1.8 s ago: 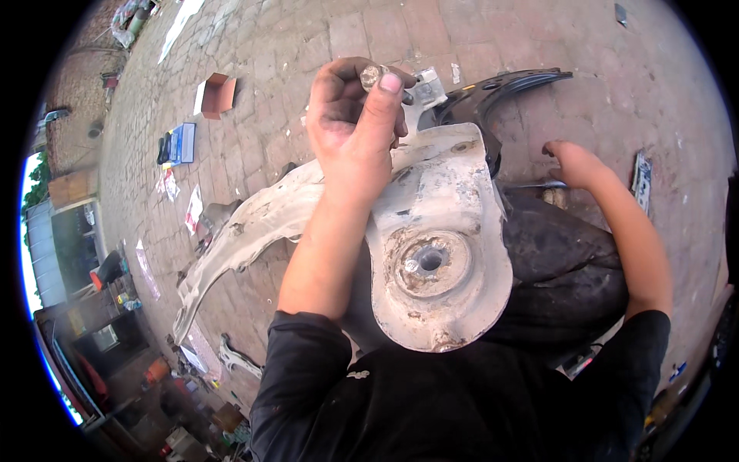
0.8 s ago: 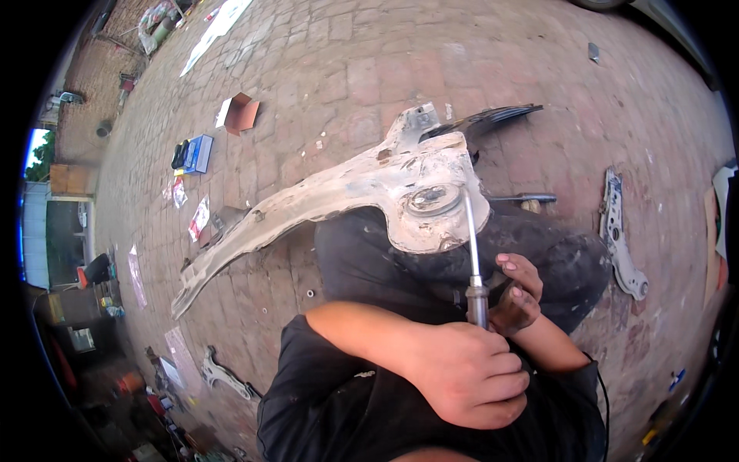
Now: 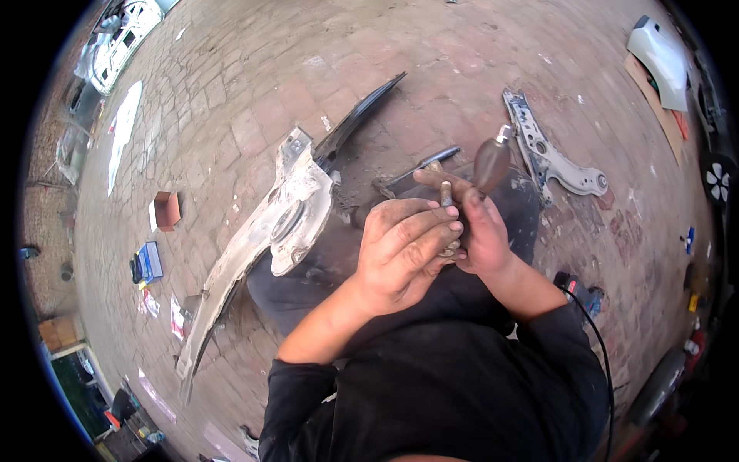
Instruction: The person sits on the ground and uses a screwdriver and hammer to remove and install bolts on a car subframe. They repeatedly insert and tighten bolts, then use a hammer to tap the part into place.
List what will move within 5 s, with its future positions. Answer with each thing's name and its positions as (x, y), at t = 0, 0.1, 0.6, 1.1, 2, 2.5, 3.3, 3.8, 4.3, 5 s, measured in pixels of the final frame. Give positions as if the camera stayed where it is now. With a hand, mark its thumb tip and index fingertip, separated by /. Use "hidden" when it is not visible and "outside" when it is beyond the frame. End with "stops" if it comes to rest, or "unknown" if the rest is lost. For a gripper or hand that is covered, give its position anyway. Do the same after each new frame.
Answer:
grey metal car subframe with black control arm: (268, 219) (268, 219) (268, 219) (268, 219) (232, 174) (223, 175) (210, 202) (221, 189) (226, 210) (216, 209)
long screwdriver with dark handle: (485, 179) (467, 182) (575, 145) hidden hidden (463, 72) (278, 53) (267, 51) (284, 58) (316, 74)
left hand: (451, 255)/(447, 219) (447, 254)/(444, 217) (315, 252)/(270, 238) (284, 231)/(269, 219) (172, 71)/(179, 91) (185, 90)/(187, 94) (195, 93)/(194, 91) (192, 98)/(194, 100) (207, 104)/(209, 121) (211, 121)/(210, 122)
right hand: (470, 189)/(431, 187) (470, 180)/(443, 182) (559, 145)/(557, 146) (509, 184)/(511, 190) (510, 182)/(514, 188) (450, 83)/(461, 89) (249, 68)/(264, 52) (240, 66)/(255, 52) (258, 77)/(274, 50) (288, 83)/(302, 71)

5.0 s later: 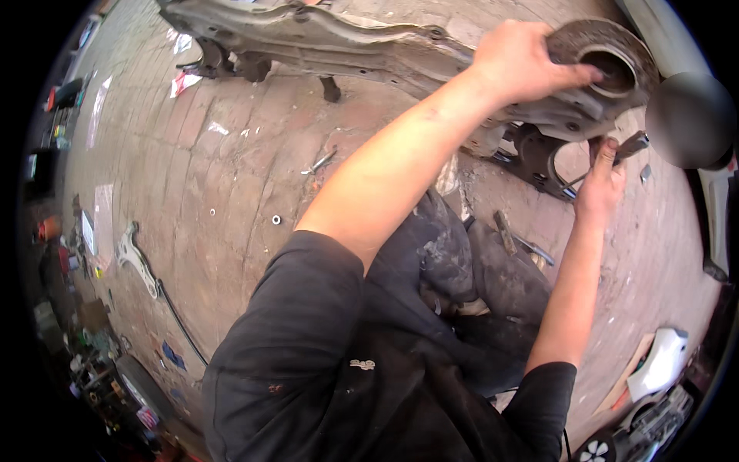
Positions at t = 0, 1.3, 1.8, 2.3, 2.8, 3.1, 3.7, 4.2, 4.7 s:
grey metal car subframe with black control arm: (387, 55) (417, 61) (416, 59) (419, 58) (418, 53) (421, 55) (421, 57) (419, 54) (427, 55)
long screwdriver with dark handle: (614, 157) (572, 190) (565, 183) (569, 177) (577, 170) (555, 163) (554, 166) (558, 162) (567, 168)
left hand: (594, 82)/(556, 50) (607, 56)/(582, 38) (603, 59)/(577, 32) (607, 59)/(580, 34) (597, 54)/(569, 28) (604, 55)/(576, 30) (600, 59)/(580, 37) stops
right hand: (609, 138)/(602, 128) (558, 189)/(572, 177) (545, 179)/(564, 164) (544, 170)/(556, 153) (588, 183)/(588, 140) (560, 163)/(557, 141) (558, 167)/(545, 151) (551, 161)/(537, 147) (563, 169)/(548, 157)

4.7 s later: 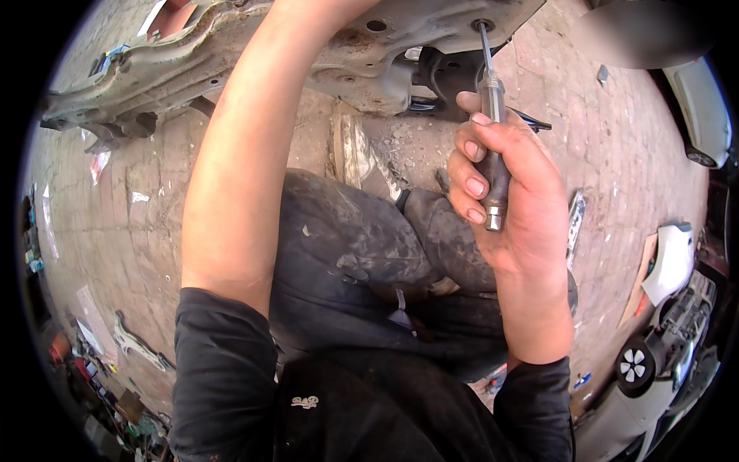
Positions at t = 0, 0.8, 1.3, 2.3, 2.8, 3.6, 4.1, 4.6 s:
grey metal car subframe with black control arm: (225, 52) (238, 51) (233, 52) (187, 83) (248, 54) (222, 56) stops
long screwdriver with dark handle: (493, 110) (489, 99) (484, 96) (498, 85) (483, 105) (521, 141) (504, 106) (479, 85)
right hand: (485, 114)/(460, 101) (465, 115)/(462, 99) (458, 113)/(455, 114) (485, 112)/(473, 114) (460, 118)/(463, 117) (507, 172)/(511, 154) (487, 131)/(481, 120) (460, 94)/(453, 95)

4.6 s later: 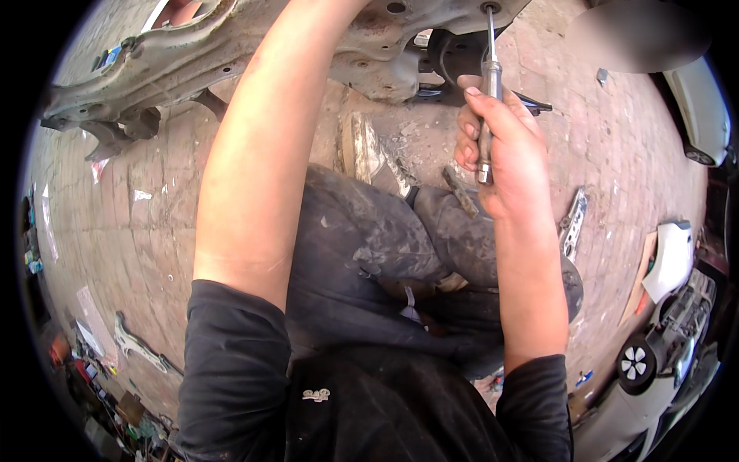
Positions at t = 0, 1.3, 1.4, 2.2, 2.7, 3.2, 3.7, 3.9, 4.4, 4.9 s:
grey metal car subframe with black control arm: (237, 46) (259, 35) (266, 32) (253, 36) (253, 36) (253, 40) (255, 36) (257, 32) (262, 23) (354, 29)
long screwdriver with dark handle: (492, 83) (500, 78) (504, 79) (541, 82) (541, 90) (474, 143) (529, 159) (505, 162) (493, 175) (523, 164)
right hand: (474, 91)/(466, 92) (465, 85)/(461, 86) (476, 86)/(469, 85) (523, 94)/(511, 83) (516, 100)/(507, 92) (450, 173)/(450, 166) (517, 174)/(518, 176) (500, 178)/(504, 180) (494, 197)/(501, 192) (527, 176)/(527, 172)

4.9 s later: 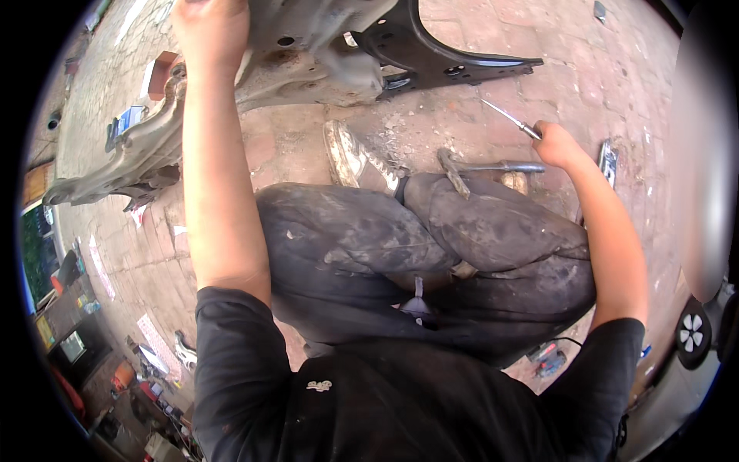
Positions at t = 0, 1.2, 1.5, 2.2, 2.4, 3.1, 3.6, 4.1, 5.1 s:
grey metal car subframe with black control arm: (248, 75) (262, 66) (235, 79) (239, 74) (236, 77) (235, 73) (193, 127) (195, 112) (187, 124)
long screwdriver with dark handle: (525, 128) (525, 148) stops
long steel bolt: hidden hidden hidden (537, 226) (550, 236) (631, 239) (602, 192) (369, 14) (394, 22)
right hand: (535, 140)/(536, 136) (592, 209)/(603, 200) (520, 243)/(542, 230) (540, 241)/(545, 232) (562, 247)/(561, 231) (628, 259)/(629, 243) (606, 239)/(603, 195) (367, 38)/(372, 29) (378, 48)/(382, 39)

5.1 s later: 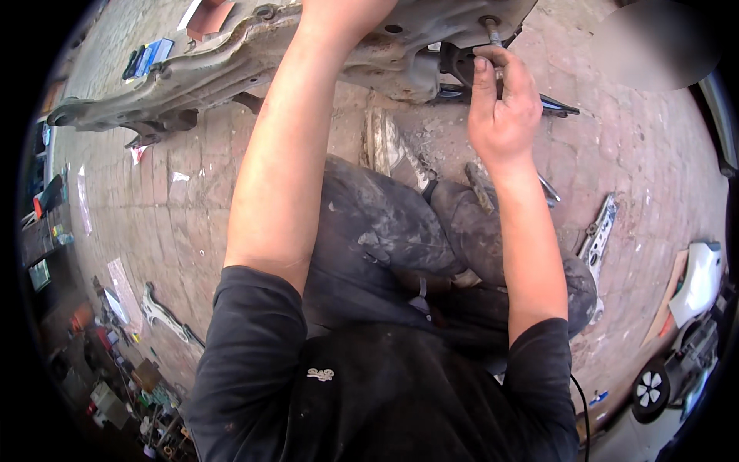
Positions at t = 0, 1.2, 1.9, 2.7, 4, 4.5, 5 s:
grey metal car subframe with black control arm: (271, 55) (269, 58) (266, 58) (257, 68) hidden (270, 72) (267, 67)
long screwdriver with dark handle: (547, 187) (547, 187) (547, 187) (547, 187) (520, 118) (513, 119) (528, 97)
long steel bolt: (495, 44) (504, 44) (495, 43) (491, 159) (471, 161) stops
right hand: (477, 61)/(482, 55) (486, 60)/(496, 52) (469, 61)/(474, 57) (497, 168)/(492, 147) (518, 134)/(505, 129) (519, 133)/(500, 127) (544, 101)/(518, 94)

